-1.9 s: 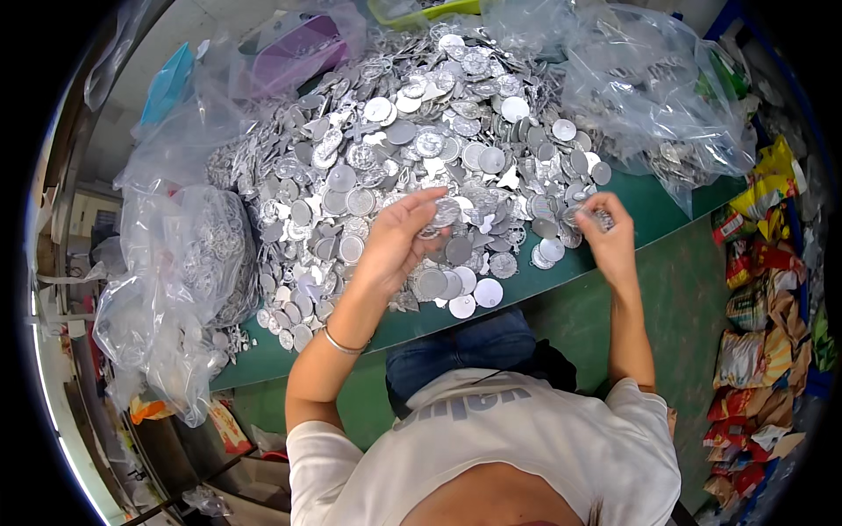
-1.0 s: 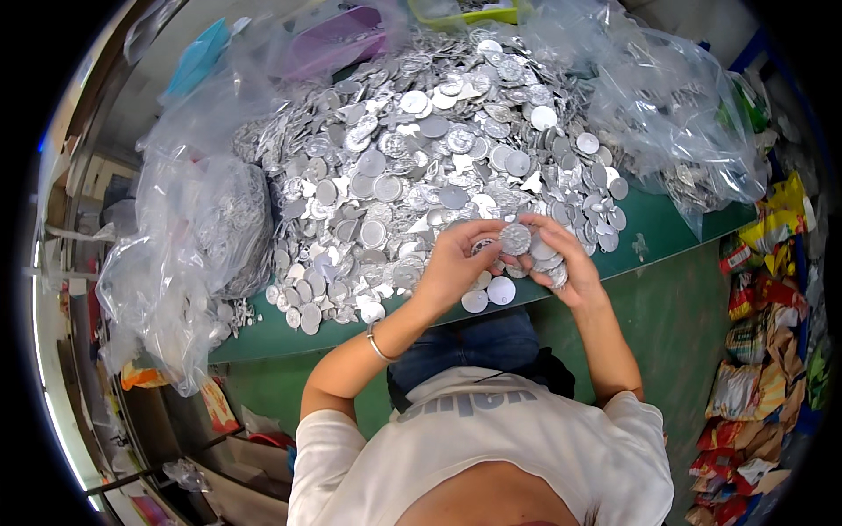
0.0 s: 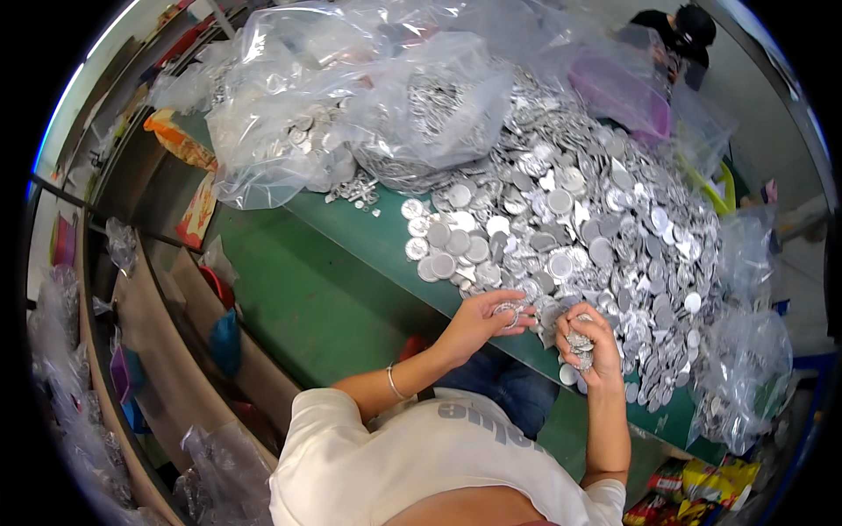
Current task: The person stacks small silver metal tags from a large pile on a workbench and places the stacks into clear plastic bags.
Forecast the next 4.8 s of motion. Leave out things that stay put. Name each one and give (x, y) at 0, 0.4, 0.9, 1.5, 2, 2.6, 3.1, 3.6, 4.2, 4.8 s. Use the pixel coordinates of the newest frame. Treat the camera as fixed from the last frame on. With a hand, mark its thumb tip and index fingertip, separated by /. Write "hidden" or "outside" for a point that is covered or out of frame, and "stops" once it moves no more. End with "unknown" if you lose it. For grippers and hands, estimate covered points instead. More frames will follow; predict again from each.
stack of round silver tags: (579, 342) (529, 213) (437, 260) (302, 127) hidden hidden hidden hidden hidden hidden
small bunch of silver tags: (508, 313) (415, 105) hidden hidden hidden hidden hidden hidden hidden hidden
stack of round silver tags: hidden hidden hidden hidden hidden hidden hidden hidden (546, 200) (549, 221)
left hand: (514, 311)/(525, 298) (418, 119)/(424, 93) (428, 221)/(461, 222) (300, 102)/(304, 104) (344, 143)/(344, 126) (539, 240)/(539, 233) (554, 204)/(555, 185) (550, 219)/(567, 197) (553, 184)/(562, 193) (581, 246)/(585, 221)
right hand: (578, 320)/(575, 316) (519, 181)/(515, 176) (425, 255)/(426, 234) (490, 299)/(489, 273) (580, 302)/(586, 290) (557, 275)/(569, 260) (600, 268)/(612, 242) (595, 274)/(603, 249) (670, 273)/(662, 276) (634, 268)/(632, 248)

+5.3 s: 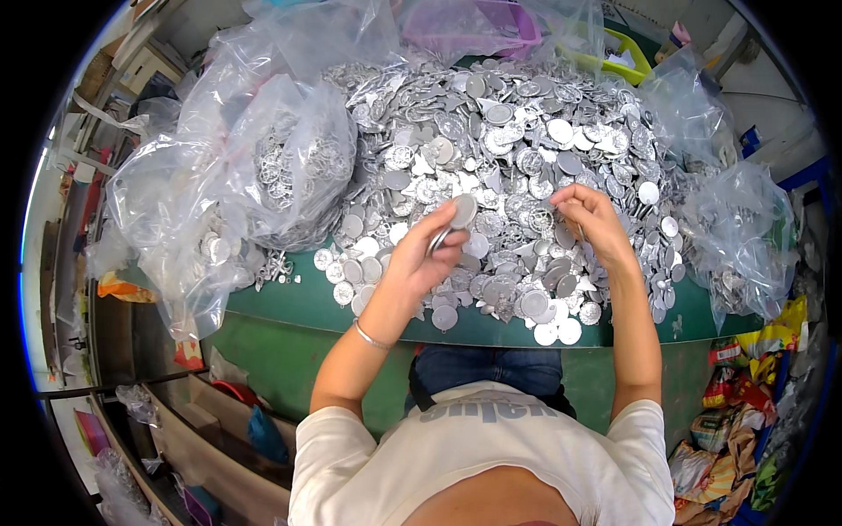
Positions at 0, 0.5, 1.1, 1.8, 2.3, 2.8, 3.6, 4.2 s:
stack of round silver tags: (451, 222) (425, 254) (443, 152) (435, 200) (428, 242) (437, 254) (451, 273) (468, 285)
small bunch of round silver tags: (574, 226) hidden hidden (592, 267) (608, 257) hidden hidden hidden
left hand: (451, 205)/(462, 202) (426, 234)/(442, 228) (454, 164)/(432, 141) (414, 168)/(420, 164) (438, 207)/(445, 200) (506, 250)/(513, 248) (452, 244)/(466, 233) (483, 256)/(493, 250)
right hand: (558, 206)/(550, 205) (529, 214)/(528, 215) (529, 241)/(528, 243) (598, 231)/(592, 244) (603, 235)/(598, 230) (583, 229)/(585, 220) (589, 215)/(595, 202) (580, 189)/(591, 185)

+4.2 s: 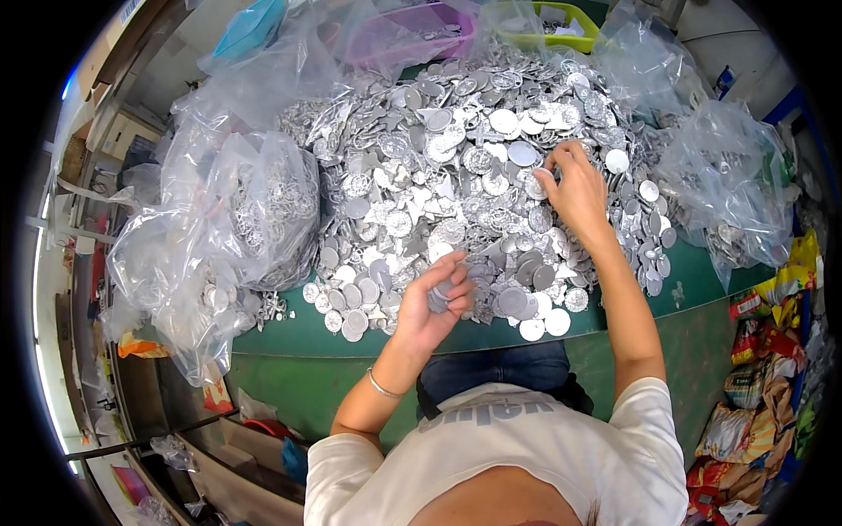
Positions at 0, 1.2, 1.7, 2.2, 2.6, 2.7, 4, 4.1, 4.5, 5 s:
stack of round silver tags: (441, 295) hidden hidden hidden hidden (522, 247) (525, 242) (520, 241) (548, 254) (553, 256)
small bunch of round silver tags: hidden (598, 202) (613, 202) (627, 202) (638, 202) (641, 202) (625, 163) (617, 185) hidden hidden
left hand: (450, 264)/(459, 256) (553, 195)/(533, 180) (537, 163)/(524, 171) (532, 230)/(532, 221) (511, 240)/(514, 232) (520, 245)/(523, 237) (529, 208)/(553, 213) (515, 199)/(547, 204) (528, 221)/(552, 215) (533, 229)/(552, 212)
right hand: (540, 174)/(553, 167) (590, 203)/(587, 183) (582, 205)/(581, 174) (586, 194)/(595, 172) (627, 169)/(622, 156) (641, 175)/(623, 168) (615, 146)/(606, 140) (609, 157)/(598, 154) (566, 231)/(547, 215) (594, 225)/(590, 197)

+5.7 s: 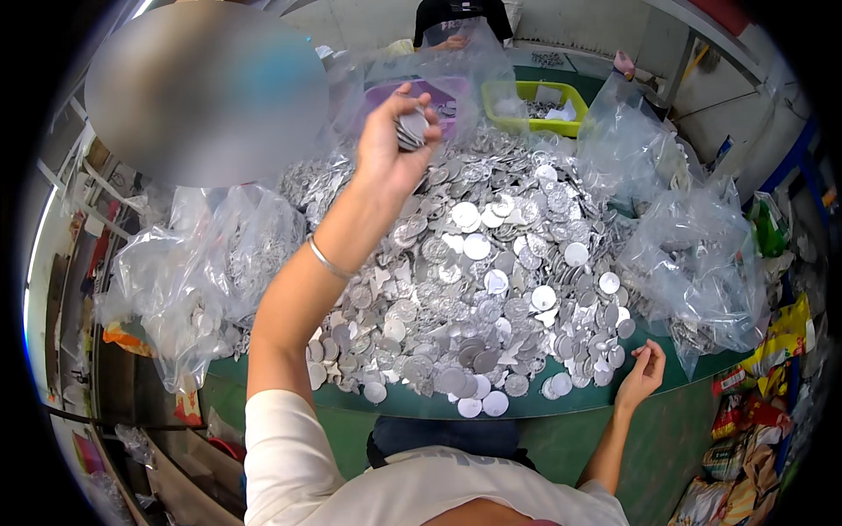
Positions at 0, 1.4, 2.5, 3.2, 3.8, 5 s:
stack of round silver tags: (412, 129) (478, 237) hidden hidden hidden hidden
clear plastic bag: (631, 145) (642, 133) (610, 150) (575, 126) (615, 133) (589, 181)
left hand: (419, 110)/(412, 95) (490, 220)/(497, 205) (552, 125)/(542, 128) (544, 101)/(539, 101) (579, 56)/(574, 45) (450, 377)/(442, 350)
right hand: (648, 349)/(647, 341) (603, 148)/(636, 132) (536, 170)/(532, 171) (553, 156)/(557, 149) (626, 130)/(625, 123) (510, 362)/(521, 357)

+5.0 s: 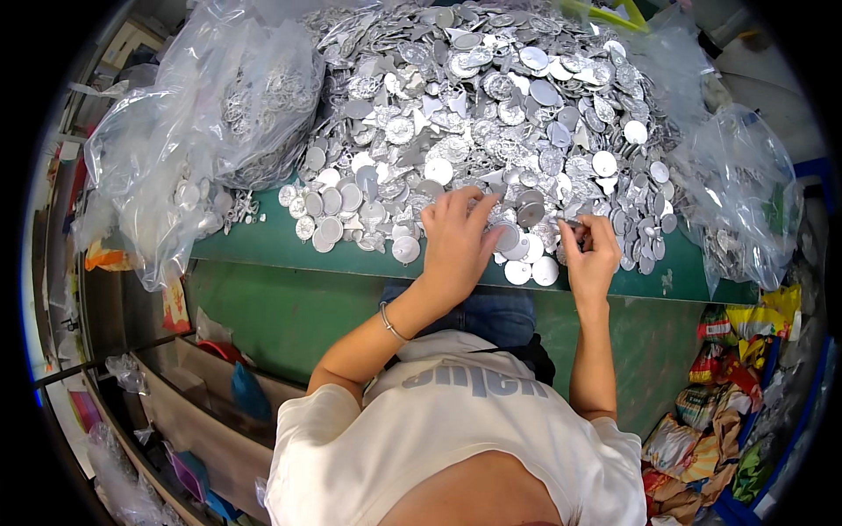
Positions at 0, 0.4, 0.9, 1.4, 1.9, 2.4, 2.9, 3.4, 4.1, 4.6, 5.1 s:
stack of round silver tags: hidden (536, 227) (561, 249) (584, 269) (645, 285) (633, 282) (622, 279) (612, 271) (617, 261) (560, 270) (543, 187)
left hand: (499, 235)/(496, 201) (491, 232)/(490, 204) (524, 215)/(530, 198) (525, 253)/(539, 234) (539, 249)/(540, 222) (538, 223)/(538, 213) (542, 243)/(535, 232) (543, 256)/(534, 233) (548, 190)/(556, 184) (556, 237)/(568, 245) (556, 187)/(556, 178)
right hand: (563, 228)/(576, 226) (534, 229)/(540, 216) (632, 245)/(626, 250) (562, 254)/(589, 256) (649, 266)/(650, 269) (616, 256)/(621, 250) (601, 268)/(614, 252) (607, 253)/(612, 252) (595, 247)/(605, 235) (558, 257)/(572, 230) (588, 198)/(598, 188)

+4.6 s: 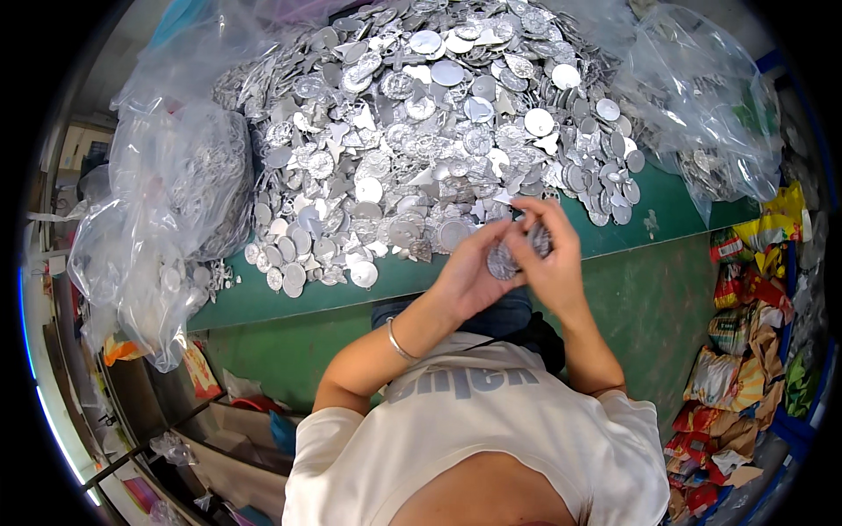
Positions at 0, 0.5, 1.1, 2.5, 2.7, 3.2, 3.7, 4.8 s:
stack of round silver tags: (518, 250) (472, 171) hidden (441, 227) (444, 237) (447, 261) hidden (441, 270)
left hand: (503, 217)/(524, 220) (486, 167)/(484, 156) (482, 152)/(469, 131) (424, 192)/(452, 177) (432, 200)/(463, 200) (443, 229)/(450, 225) unknown
right hand: (509, 239)/(518, 205) (532, 163)/(539, 149) (514, 145)/(523, 130) (487, 170)/(495, 161) (497, 163)/(504, 156) (494, 186)/(507, 164) (523, 168)/(536, 169) (477, 184)/(490, 177)

